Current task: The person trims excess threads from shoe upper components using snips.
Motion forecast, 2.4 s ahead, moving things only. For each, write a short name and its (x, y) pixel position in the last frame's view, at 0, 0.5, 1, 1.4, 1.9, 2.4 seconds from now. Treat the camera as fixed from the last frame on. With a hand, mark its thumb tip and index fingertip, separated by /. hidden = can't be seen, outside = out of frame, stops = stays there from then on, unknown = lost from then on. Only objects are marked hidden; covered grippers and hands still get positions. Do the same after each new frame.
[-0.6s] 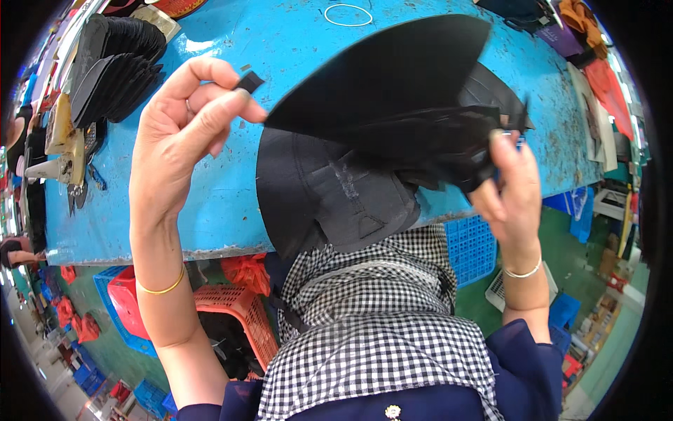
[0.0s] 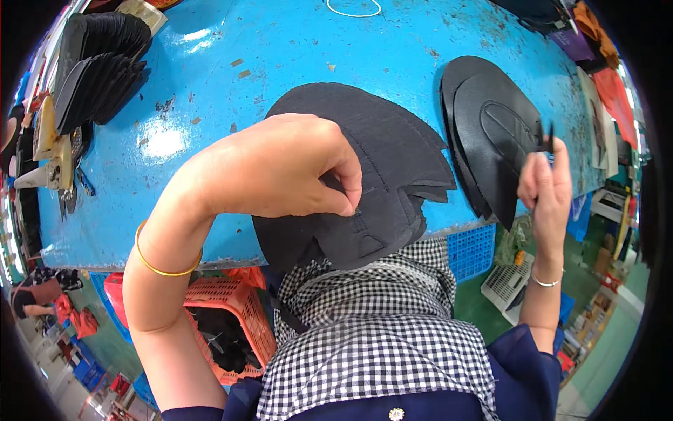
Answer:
blue-handled thread snips: (547, 145) (414, 196) (384, 204) (374, 199) (370, 154) (368, 147)
small black fabric strip: hidden hidden (323, 148) (323, 147) (321, 142) (316, 135)
left hand: (339, 206)/(343, 199) (342, 193)/(341, 181) (330, 169)/(323, 148) (326, 165)/(323, 148) (324, 158)/(323, 145) (327, 155)/(323, 144)
right hand: (547, 154)/(540, 138) (418, 193)/(419, 179) (401, 199)/(403, 190) (401, 183)/(395, 179) (363, 166)/(382, 143) (355, 161)/(373, 139)

